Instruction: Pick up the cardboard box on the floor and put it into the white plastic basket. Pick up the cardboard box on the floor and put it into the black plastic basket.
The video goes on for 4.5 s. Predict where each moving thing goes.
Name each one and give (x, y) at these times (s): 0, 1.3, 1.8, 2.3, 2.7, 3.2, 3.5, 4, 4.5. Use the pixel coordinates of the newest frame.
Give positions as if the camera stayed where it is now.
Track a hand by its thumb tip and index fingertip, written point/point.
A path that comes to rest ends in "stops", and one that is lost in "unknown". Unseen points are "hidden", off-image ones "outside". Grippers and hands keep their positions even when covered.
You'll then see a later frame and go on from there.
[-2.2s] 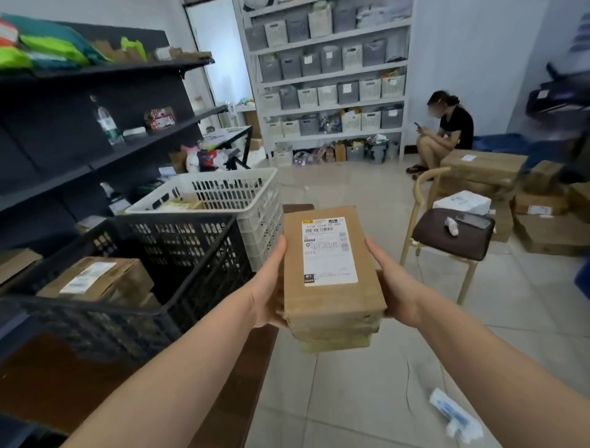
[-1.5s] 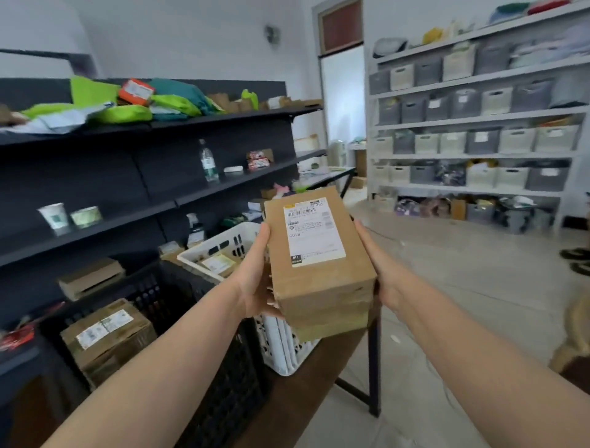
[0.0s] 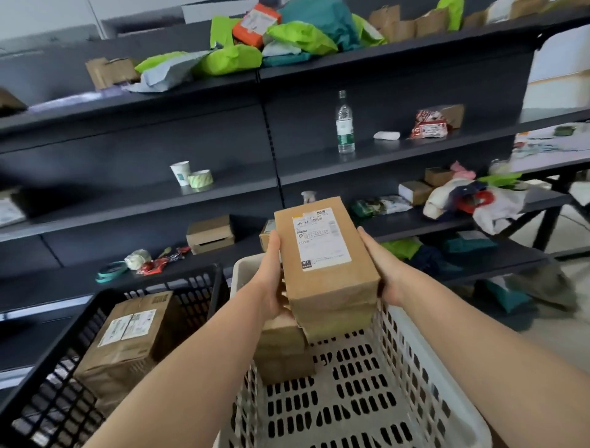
stack of two cardboard boxes: (324, 263) (333, 294) (333, 294) hidden hidden hidden hidden hidden hidden
left hand: (277, 231)/(310, 267) (274, 298)/(279, 282) (38, 414)/(47, 393) outside unknown
right hand: (355, 226)/(334, 251) (309, 286)/(298, 275) (127, 383)/(120, 359) outside outside outside outside outside outside

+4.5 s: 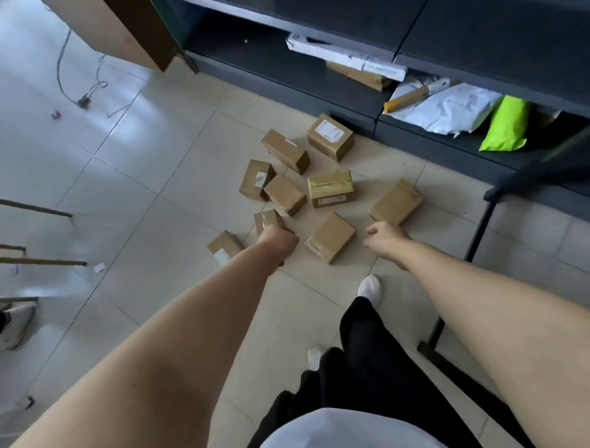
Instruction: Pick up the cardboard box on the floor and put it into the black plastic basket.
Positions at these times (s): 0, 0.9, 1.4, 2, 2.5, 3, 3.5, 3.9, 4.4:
cardboard box with clear tape and white label: (268, 223) (268, 223) (268, 223) (268, 223) (268, 223) (268, 223) (275, 239) (290, 241) (326, 240)
left hand: (291, 239)/(295, 237) (323, 245)/(320, 233) (334, 260)/(316, 229) (311, 241)/(317, 240) (309, 235)/(314, 243) (295, 237)/(289, 226) (279, 248)/(262, 247) (284, 251)/(276, 245) (308, 224)/(319, 239)
right hand: (369, 240)/(366, 232) (353, 250)/(351, 250) (345, 242)/(343, 240) (339, 234)/(344, 237) (339, 234)/(339, 244) (330, 236)/(328, 236) (297, 250)/(299, 247) (306, 237)/(306, 243) (343, 231)/(340, 238)

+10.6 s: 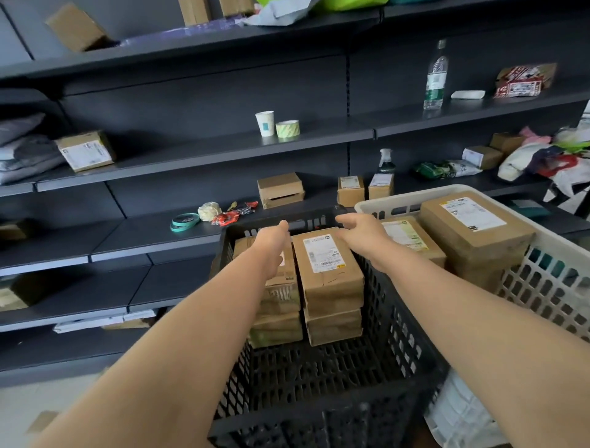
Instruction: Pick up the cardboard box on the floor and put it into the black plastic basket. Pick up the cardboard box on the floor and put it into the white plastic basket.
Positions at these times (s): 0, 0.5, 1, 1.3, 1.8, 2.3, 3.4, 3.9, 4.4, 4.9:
cardboard box with yellow tape: hidden hidden (117, 439) (117, 439) (117, 439) (117, 439) (117, 439) (117, 439) outside outside
left hand: (286, 226)/(286, 234) (139, 276)/(144, 279) outside outside outside outside outside outside/(96, 426) outside outside
right hand: (338, 230)/(338, 214) (202, 270)/(200, 254) outside outside outside outside (74, 445)/(81, 445) (121, 437)/(136, 426) (137, 424)/(146, 430) outside

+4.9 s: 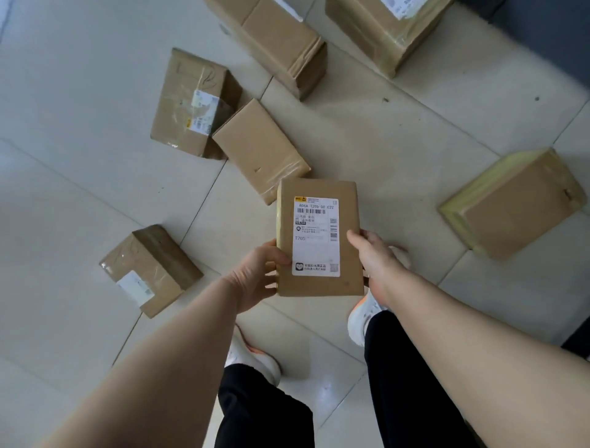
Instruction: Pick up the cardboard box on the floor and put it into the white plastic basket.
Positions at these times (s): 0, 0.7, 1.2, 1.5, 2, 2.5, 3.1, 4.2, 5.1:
cardboard box with yellow tape: (319, 237) (197, 289) (117, 305) (124, 287) (124, 298) outside hidden hidden hidden
left hand: (287, 264)/(303, 252) (170, 345)/(180, 301) (96, 346)/(107, 319) (61, 304)/(108, 291) (50, 301)/(109, 289) outside unknown
right hand: (348, 232)/(347, 230) (236, 306)/(224, 278) (136, 288)/(140, 276) (142, 262)/(155, 260) (141, 264)/(150, 283) outside unknown

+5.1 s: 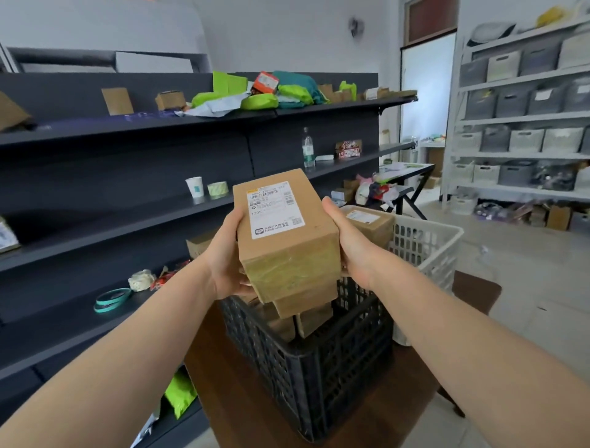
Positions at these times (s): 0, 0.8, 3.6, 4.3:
cardboard box with yellow tape: (286, 231) (294, 207) (331, 240) hidden
small taped cardboard box: (304, 297) (317, 241) (353, 270) hidden
left hand: (245, 204)/(272, 236) (273, 192)/(282, 217) (268, 378)/(269, 374) outside
right hand: (321, 195)/(303, 224) (308, 181)/(296, 203) (305, 333)/(280, 325) outside

